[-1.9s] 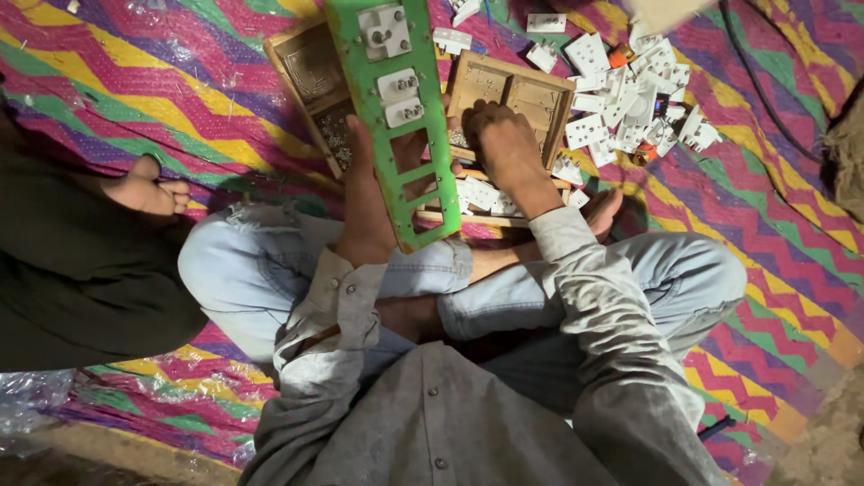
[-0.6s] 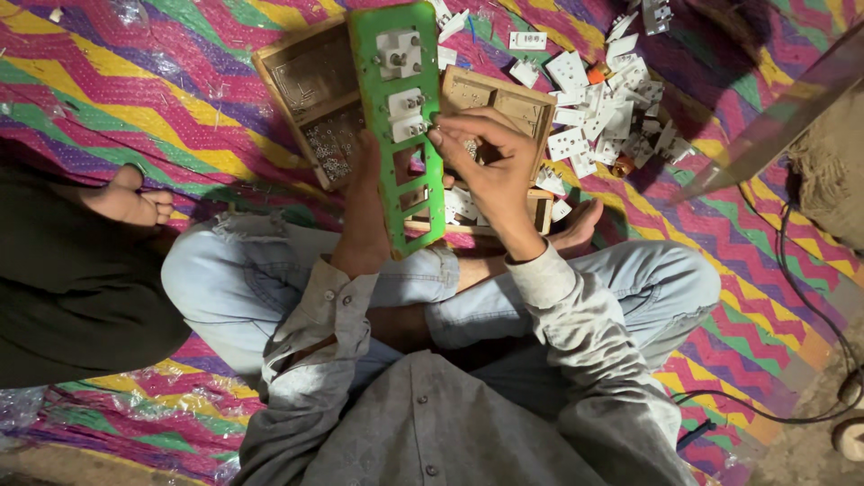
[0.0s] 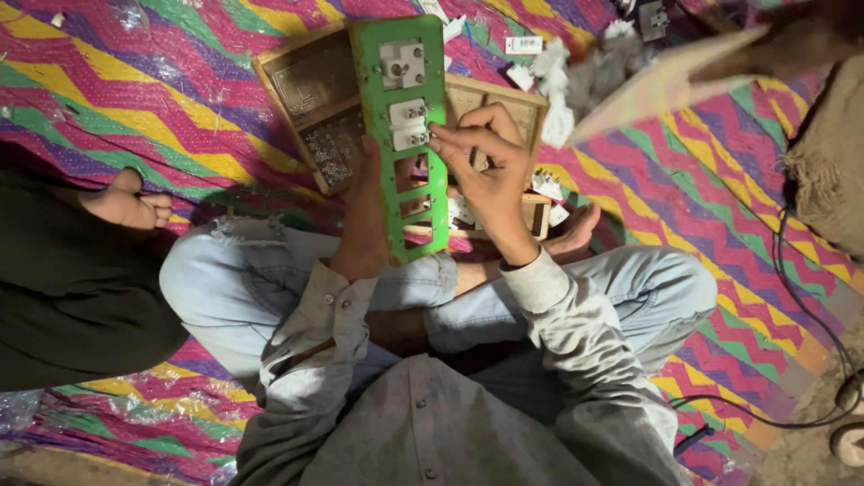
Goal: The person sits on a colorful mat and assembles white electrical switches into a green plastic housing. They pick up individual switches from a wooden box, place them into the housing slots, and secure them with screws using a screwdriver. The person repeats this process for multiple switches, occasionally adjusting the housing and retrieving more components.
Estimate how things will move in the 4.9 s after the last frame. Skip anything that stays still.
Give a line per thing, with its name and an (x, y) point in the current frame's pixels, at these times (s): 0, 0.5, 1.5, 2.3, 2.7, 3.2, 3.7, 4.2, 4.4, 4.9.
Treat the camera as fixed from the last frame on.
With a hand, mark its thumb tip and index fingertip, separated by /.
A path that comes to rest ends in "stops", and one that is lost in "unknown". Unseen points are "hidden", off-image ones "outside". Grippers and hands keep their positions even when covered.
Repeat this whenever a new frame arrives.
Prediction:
green plastic switch plate: (405, 138) (375, 122) (399, 149) (546, 174) (490, 204) (470, 201) (480, 203) (466, 183) (450, 172) (444, 178)
white five-pin socket: (501, 232) (501, 232) (501, 232) (501, 232) (501, 232) (501, 232) (501, 232) (501, 232) (501, 232) (482, 230)
left hand: (363, 140)/(410, 130) (332, 119)/(400, 113) (358, 145)/(424, 132) (425, 175)/(440, 161) (467, 204)/(444, 191) (462, 193)/(439, 185) (459, 199)/(436, 193) (441, 187)/(411, 182) (420, 179)/(391, 176) (408, 177)/(377, 176)
right hand: (432, 145)/(436, 125) (406, 152)/(402, 136) (426, 174)/(446, 146) (661, 143)/(619, 157) (564, 129)/(567, 142) (484, 57)/(499, 45) (566, 55)/(581, 58) (606, 153)/(609, 146) (562, 184)/(563, 179) (476, 244)/(485, 217)

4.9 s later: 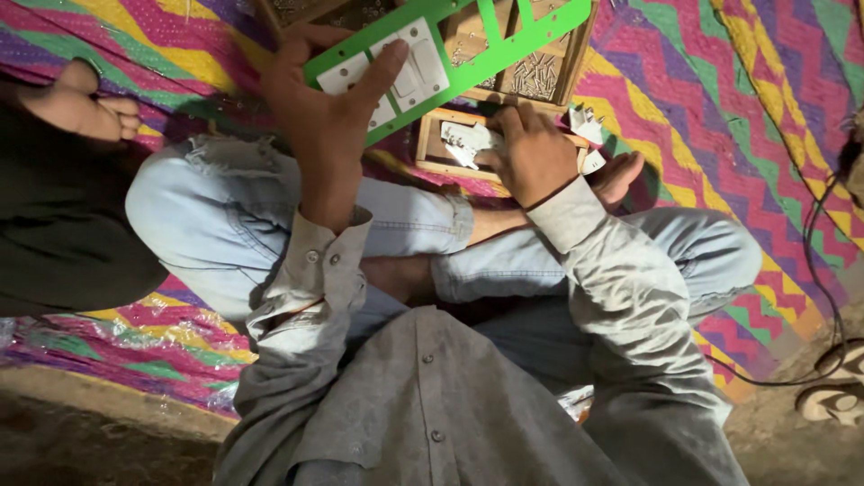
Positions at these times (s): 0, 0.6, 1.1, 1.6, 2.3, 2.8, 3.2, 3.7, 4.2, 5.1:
green plastic switch plate: (445, 57) (457, 52) (484, 78) (503, 113) (472, 156) (479, 123) (513, 109) (510, 85) (486, 85) (504, 82)
white five-pin socket: (489, 146) (515, 154) (545, 118) (521, 108) (494, 157) (494, 131) (509, 103) (523, 67) (521, 71) (527, 70)
left hand: (396, 49)/(353, 45) (401, 57)/(362, 52) (438, 81)/(403, 74) (472, 106)/(438, 100) (472, 179)/(487, 108) (447, 155)/(469, 71) (459, 149)/(477, 76) (470, 94)/(483, 26) (472, 99)/(489, 38) (481, 102)/(497, 39)
right hand: (480, 161)/(495, 125) (526, 150)/(517, 126) (559, 132)/(575, 105) (518, 126)/(573, 87) (513, 201)/(516, 108) outside outside outside (516, 38)/(508, 36) (528, 60)/(530, 57)

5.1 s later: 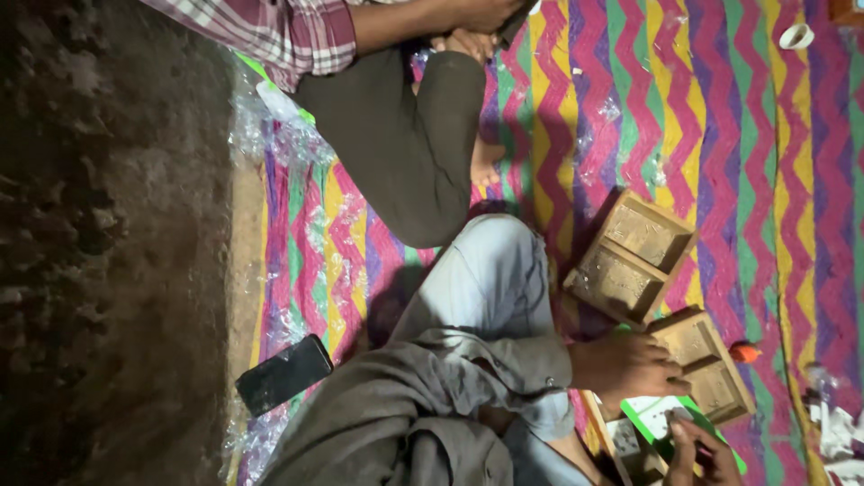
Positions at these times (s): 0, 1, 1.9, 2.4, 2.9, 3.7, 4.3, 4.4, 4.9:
green plastic switch plate: (659, 410) (668, 410) (670, 436) (707, 448) (682, 295) (691, 312) (684, 308) (689, 309) (690, 319)
white five-pin socket: (663, 417) (676, 424) (677, 448) (703, 452) (704, 397) (706, 311) (698, 309) (702, 310) (693, 319)
left hand: (633, 402)/(688, 391) (650, 394)/(705, 394) (668, 426)/(713, 422) (655, 455)/(730, 444) (652, 322)/(668, 301) (671, 307)/(704, 317) (665, 303)/(688, 315) (670, 305)/(696, 320) (656, 303)/(681, 339)
right hand: (684, 418)/(683, 417) (692, 443)/(697, 451) (683, 445)/(748, 474) outside (699, 378)/(715, 375) (670, 372)/(674, 366) (668, 369)/(685, 362) (668, 372)/(691, 365) (761, 414)/(773, 414)

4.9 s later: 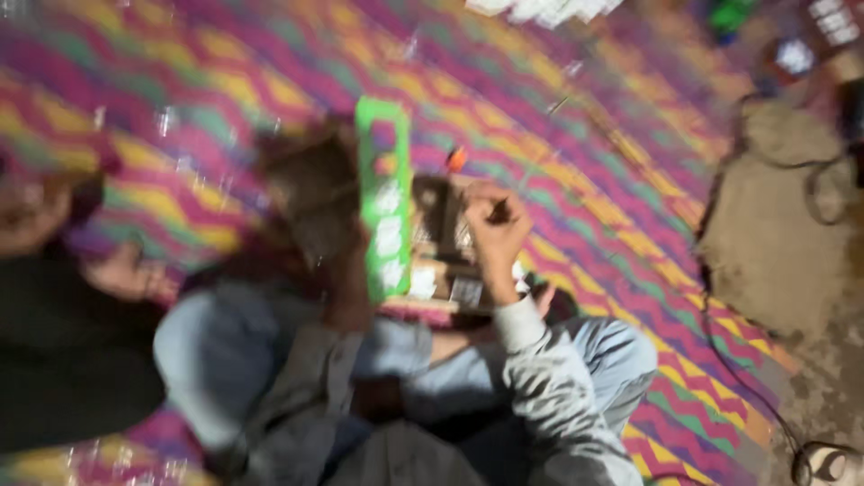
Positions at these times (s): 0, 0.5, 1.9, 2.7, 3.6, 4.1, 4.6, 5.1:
green plastic switch plate: (385, 200) (394, 201) (382, 203) (385, 204) (398, 201) (397, 233) stops
white five-pin socket: (386, 197) (396, 205) (385, 207) (386, 207) (399, 193) (401, 239) stops
left hand: (353, 219)/(401, 213) (354, 225)/(402, 220) (335, 223)/(394, 219) (335, 225)/(396, 222) (370, 230)/(360, 198) (394, 230)/(395, 219) (401, 235)/(398, 219) (402, 236)/(401, 220)
right hand: (472, 204)/(475, 196) (419, 212)/(422, 200) (400, 231)/(401, 218) (403, 223)/(411, 219) (416, 234)/(427, 194) (463, 229)/(465, 216) (465, 244)/(460, 231) (479, 223)/(477, 209)

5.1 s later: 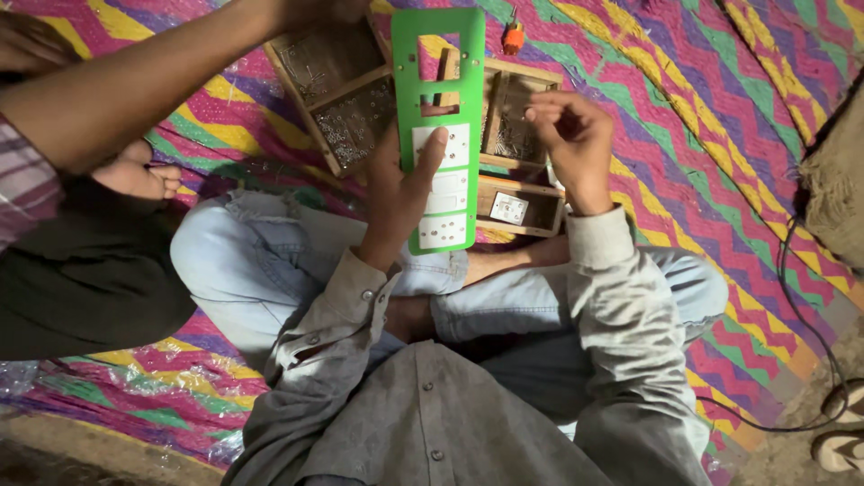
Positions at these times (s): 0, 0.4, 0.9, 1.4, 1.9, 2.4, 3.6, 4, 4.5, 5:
green plastic switch plate: (439, 132) (450, 137) (451, 135) (434, 132) (458, 134) (453, 120) (507, 188) (517, 172) (371, 88) (400, 95)
white five-pin socket: (443, 146) (454, 150) (454, 151) (440, 140) (461, 131) (456, 121) (495, 188) (484, 181) (380, 104) (405, 113)
left hand: (442, 136)/(441, 115) (454, 140)/(452, 119) (456, 145)/(450, 123) (436, 131)/(429, 112) (444, 134)/(406, 94) (383, 110)/(387, 111) (495, 229)/(508, 166) (501, 228)/(482, 167) (355, 105)/(381, 100) (360, 104)/(415, 103)
right hand: (535, 121)/(535, 101) (491, 155)/(505, 136) (481, 158)/(502, 147) (472, 147)/(472, 139) (481, 169)/(475, 146) (451, 187)/(467, 139) (565, 201)/(533, 179) (564, 127)/(547, 128) (474, 135)/(470, 128) (474, 114)/(479, 108)

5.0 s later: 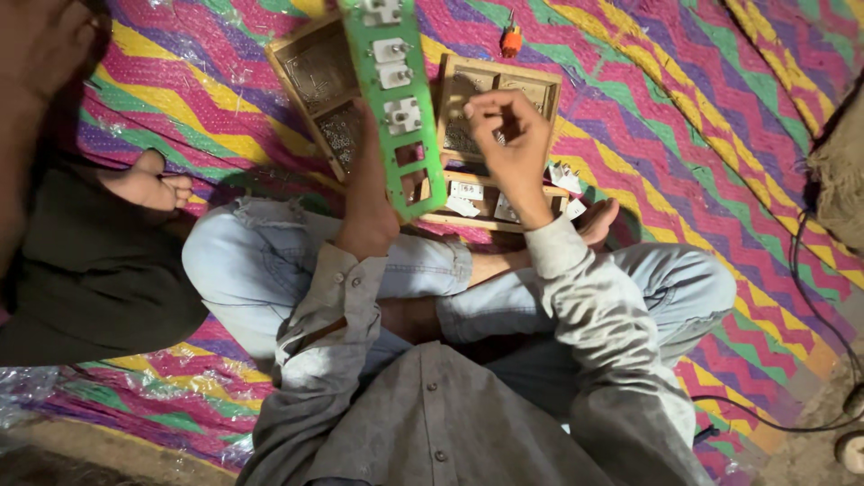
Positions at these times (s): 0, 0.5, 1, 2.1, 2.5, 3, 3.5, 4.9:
green plastic switch plate: (397, 97) (416, 104) (419, 107) (419, 106) (418, 105) (403, 101) (403, 98) (416, 150)
white five-pin socket: (402, 115) (420, 122) (421, 124) (421, 124) (422, 125) (407, 119) (407, 117) (441, 155)
left hand: (357, 107)/(412, 105) (370, 107)/(430, 107) (370, 108)/(431, 106) (369, 115)/(429, 114) (368, 112)/(425, 111) (354, 110)/(411, 95) (351, 110)/(408, 95) (450, 178)/(448, 158)
right hand: (471, 114)/(475, 108) (447, 130)/(450, 114) (444, 131)/(448, 112) (447, 126)/(450, 113) (447, 128)/(448, 113) (429, 144)/(435, 114) (430, 145)/(440, 117) (546, 158)/(527, 157)

